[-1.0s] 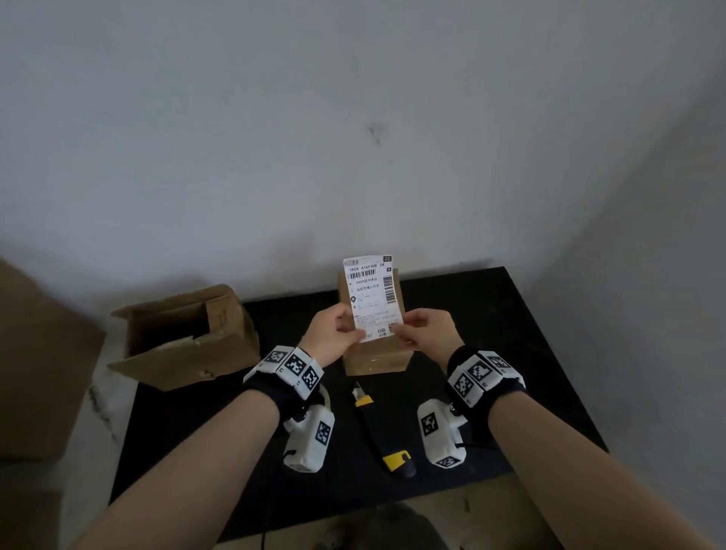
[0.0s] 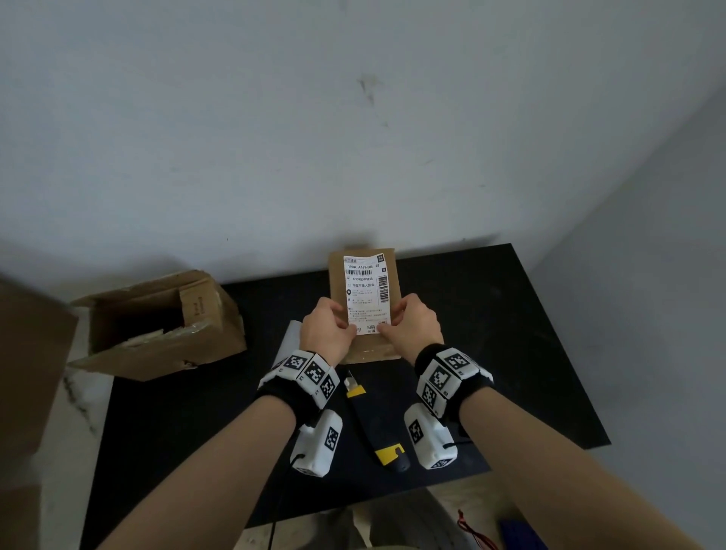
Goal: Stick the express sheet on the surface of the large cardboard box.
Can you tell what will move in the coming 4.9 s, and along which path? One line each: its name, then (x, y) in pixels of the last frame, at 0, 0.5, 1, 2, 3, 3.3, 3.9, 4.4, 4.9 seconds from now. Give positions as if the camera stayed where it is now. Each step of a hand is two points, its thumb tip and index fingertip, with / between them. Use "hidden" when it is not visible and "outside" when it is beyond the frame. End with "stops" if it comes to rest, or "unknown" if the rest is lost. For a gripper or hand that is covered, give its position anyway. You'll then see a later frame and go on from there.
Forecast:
left hand: (354, 323)/(340, 305) (347, 323)/(339, 309) (347, 363)/(355, 325) (352, 347)/(356, 271) (357, 342)/(352, 280) (355, 341)/(352, 294) (343, 357)/(349, 312) (351, 358)/(351, 321) (351, 322)/(352, 277)
right hand: (380, 325)/(393, 311) (385, 323)/(398, 310) (381, 350)/(383, 314) (373, 290)/(376, 262) (360, 300)/(356, 270) (357, 324)/(352, 292) (367, 358)/(363, 322) (385, 345)/(391, 308) (378, 308)/(375, 278)

